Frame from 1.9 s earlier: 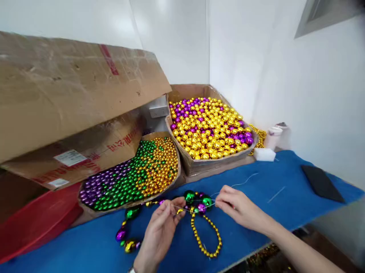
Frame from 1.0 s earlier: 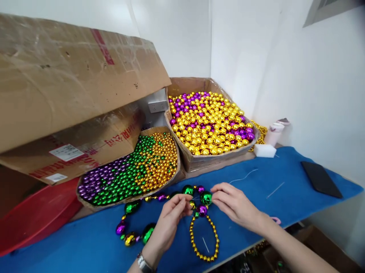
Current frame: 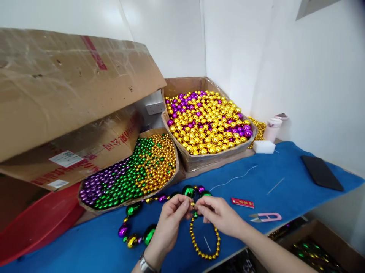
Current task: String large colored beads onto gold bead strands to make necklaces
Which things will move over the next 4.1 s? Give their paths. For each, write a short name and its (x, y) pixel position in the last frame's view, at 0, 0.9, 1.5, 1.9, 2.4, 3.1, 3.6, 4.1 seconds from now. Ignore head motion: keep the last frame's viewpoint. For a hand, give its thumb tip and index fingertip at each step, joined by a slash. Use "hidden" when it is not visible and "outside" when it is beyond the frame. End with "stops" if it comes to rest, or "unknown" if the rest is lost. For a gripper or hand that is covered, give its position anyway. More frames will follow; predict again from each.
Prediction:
necklace of large colored beads with gold loop: (185, 206) (176, 216) (178, 214) (176, 213) (177, 211) (186, 205) (178, 210) (182, 214)
pink thread snips: (266, 218) (266, 218) (266, 218) (266, 218) (266, 218) (266, 218) (251, 212) (216, 204)
left hand: (189, 200)/(193, 203) (187, 203)/(189, 210) (182, 203)/(182, 212) (187, 207)/(190, 214) (212, 215)/(208, 197) (208, 206)/(207, 198) (205, 208)/(203, 191) (207, 216)/(207, 196)
right hand: (200, 207)/(197, 213) (199, 210)/(201, 219) (218, 195)/(221, 206) (203, 214)/(202, 208) (194, 194)/(196, 202) (247, 201)/(244, 198) (254, 209)/(246, 211) (216, 209)/(211, 209)

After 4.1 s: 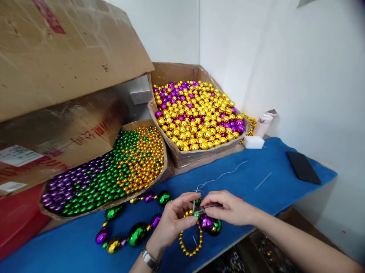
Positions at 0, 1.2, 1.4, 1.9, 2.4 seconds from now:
pink thread snips: (208, 209) (246, 187) stops
red lighter: hidden (226, 196) (218, 200) (206, 202) (205, 201)
left hand: (198, 220)/(198, 197) (189, 216)/(190, 191) (194, 219)/(196, 194) (199, 222)/(199, 194) (200, 221)/(199, 195)
right hand: (207, 212)/(202, 212) (229, 200)/(226, 196) (218, 205)/(214, 203) (200, 211)/(206, 201) (200, 209)/(205, 199)

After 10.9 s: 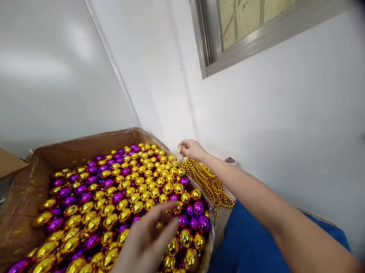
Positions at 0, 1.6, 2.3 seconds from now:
right hand: (177, 151)/(178, 149) (191, 170)/(192, 168) (191, 165)/(191, 162)

